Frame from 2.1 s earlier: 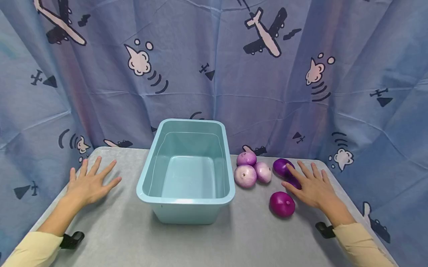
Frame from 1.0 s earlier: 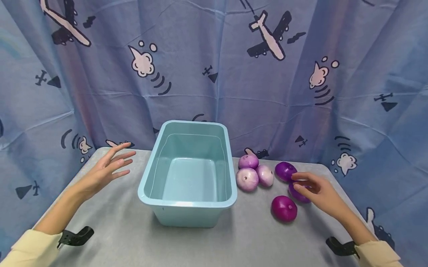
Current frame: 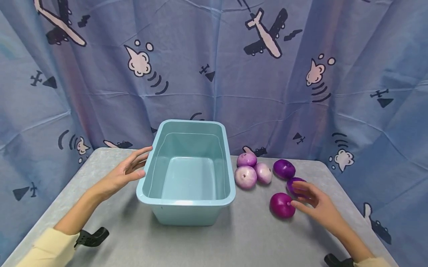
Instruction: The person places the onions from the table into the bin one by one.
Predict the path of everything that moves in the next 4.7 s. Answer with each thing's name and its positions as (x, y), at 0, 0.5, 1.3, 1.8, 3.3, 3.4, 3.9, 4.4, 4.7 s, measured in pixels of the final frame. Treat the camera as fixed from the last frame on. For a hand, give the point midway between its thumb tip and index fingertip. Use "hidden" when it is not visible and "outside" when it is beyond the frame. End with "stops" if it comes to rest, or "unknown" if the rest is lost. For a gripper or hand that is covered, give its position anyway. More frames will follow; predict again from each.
magenta onion: (282, 205) (282, 205) (282, 204) (282, 203) (275, 170) (274, 168) (264, 159) (246, 152) (233, 150)
right hand: (298, 192) (292, 196) (285, 199) (285, 197) (281, 165) (279, 163) (270, 154) (251, 148) (238, 146)

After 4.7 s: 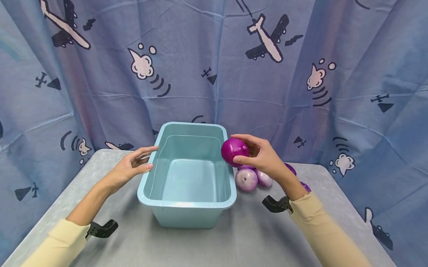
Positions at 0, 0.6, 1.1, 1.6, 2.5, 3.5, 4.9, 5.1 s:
magenta onion: (235, 152) (208, 185) stops
right hand: (239, 148) (238, 149) (262, 160) (284, 169) (312, 175) (313, 184) (310, 182) (312, 180)

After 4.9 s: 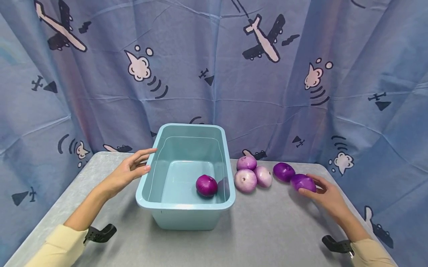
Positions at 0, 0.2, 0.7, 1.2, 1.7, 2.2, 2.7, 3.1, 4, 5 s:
purple onion: (303, 184) (304, 182) (297, 176) (291, 171) (283, 167) (271, 160) (260, 154) (249, 148) (218, 161) (187, 198)
right hand: (309, 182) (311, 179) (304, 174) (299, 169) (291, 164) (280, 157) (269, 151) (258, 146) (235, 146) (265, 162)

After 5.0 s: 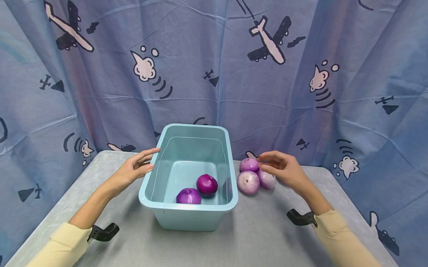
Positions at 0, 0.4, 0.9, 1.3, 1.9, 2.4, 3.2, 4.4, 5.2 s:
purple onion with pale underside: (286, 176) (286, 176) (286, 176) (286, 176) (286, 176) (286, 176) (289, 175) (295, 173) (288, 170)
right hand: (268, 164) (278, 167) (289, 170) (300, 172) (306, 174) (305, 172) (295, 171) (302, 170) (298, 167)

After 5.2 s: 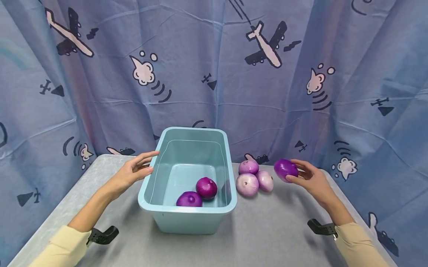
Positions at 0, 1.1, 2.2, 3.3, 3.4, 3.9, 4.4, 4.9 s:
purple onion with pale underside: (286, 171) (263, 163) (237, 154) (207, 204) stops
right hand: (296, 168) (273, 161) (247, 153) (234, 156) (238, 156) (260, 166) (275, 172) (282, 174)

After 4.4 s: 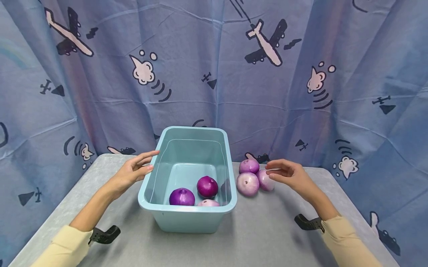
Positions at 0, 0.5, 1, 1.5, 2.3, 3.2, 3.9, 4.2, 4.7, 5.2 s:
pale lilac onion: (265, 180) (265, 180) (265, 180) (265, 180) (267, 179) (275, 177) (268, 174) (262, 170) (252, 166) (243, 162)
right hand: (276, 171) (283, 174) (279, 175) (274, 176) (274, 175) (284, 173) (277, 170) (272, 167) (263, 163) (254, 159)

